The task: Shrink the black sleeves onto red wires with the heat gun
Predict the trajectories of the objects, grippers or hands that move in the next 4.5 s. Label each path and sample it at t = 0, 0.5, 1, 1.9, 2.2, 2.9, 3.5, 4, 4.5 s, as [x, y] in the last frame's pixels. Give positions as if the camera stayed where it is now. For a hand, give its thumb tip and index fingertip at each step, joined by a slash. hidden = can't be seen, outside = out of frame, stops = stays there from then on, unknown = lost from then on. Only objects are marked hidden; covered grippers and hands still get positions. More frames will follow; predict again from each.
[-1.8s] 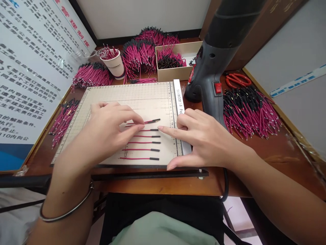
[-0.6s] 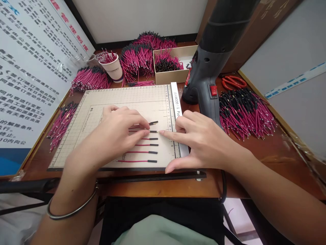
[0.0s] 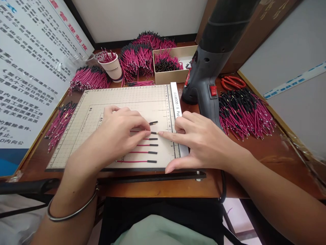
left hand: [150, 130]/[146, 137] [150, 130]/[146, 137] [149, 130]/[146, 136] [150, 131]/[146, 137] [149, 131]/[146, 138] [145, 123]/[144, 130] [145, 125]/[145, 132] [148, 125]/[147, 133] [146, 119]/[145, 125]
right hand: [164, 175]/[160, 135] [163, 174]/[161, 135] [163, 174]/[160, 135] [163, 173]/[160, 135] [164, 174]/[160, 136] [164, 170]/[161, 131] [162, 166]/[158, 128] [162, 165]/[158, 130] [161, 154]/[161, 126]

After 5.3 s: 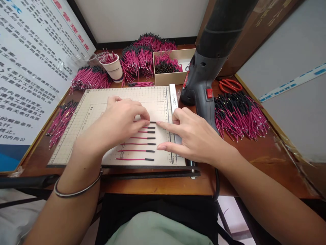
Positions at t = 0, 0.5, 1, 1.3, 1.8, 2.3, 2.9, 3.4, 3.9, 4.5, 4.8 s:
left hand: [148, 119]/[144, 126] [148, 120]/[144, 126] [145, 118]/[145, 124] [146, 120]/[145, 126] [147, 120]/[144, 126] [147, 120]/[145, 127] [126, 130]/[127, 137] [118, 127]/[121, 133] [117, 128]/[121, 135] [142, 144]/[144, 149] [143, 146]/[144, 150]
right hand: [156, 150]/[156, 123] [156, 149]/[156, 124] [157, 148]/[158, 126] [155, 146]/[157, 128] [153, 146]/[154, 126] [154, 146]/[158, 128] [165, 133]/[162, 134] [177, 118]/[173, 114] [196, 118]/[206, 92] [151, 175]/[157, 155] [150, 175]/[157, 154]

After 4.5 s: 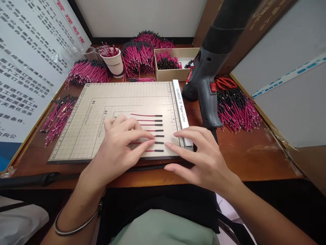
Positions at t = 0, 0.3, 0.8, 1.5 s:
left hand: [151, 135]/[153, 141] [152, 138]/[153, 143] [153, 138]/[154, 143] [126, 122]/[126, 128]
right hand: [163, 165]/[166, 146] [163, 165]/[167, 145] [162, 165]/[167, 145] [200, 105]/[208, 79]

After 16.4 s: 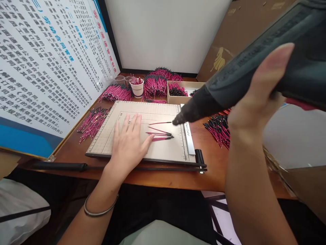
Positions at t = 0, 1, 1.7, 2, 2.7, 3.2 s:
black heat gun: [275, 61] [221, 75] [215, 86] [208, 97] stops
red wire with black sleeve: [160, 123] [160, 123] [160, 123] [162, 125] [159, 137] [159, 136]
red wire with black sleeve: [159, 131] [159, 131] [159, 131] [161, 132] [160, 139] [160, 138]
right hand: [291, 46]/[273, 29] [221, 90]/[216, 78] [215, 87]/[206, 85] [219, 80]/[195, 98] [177, 139]/[175, 137] [179, 143]/[175, 137]

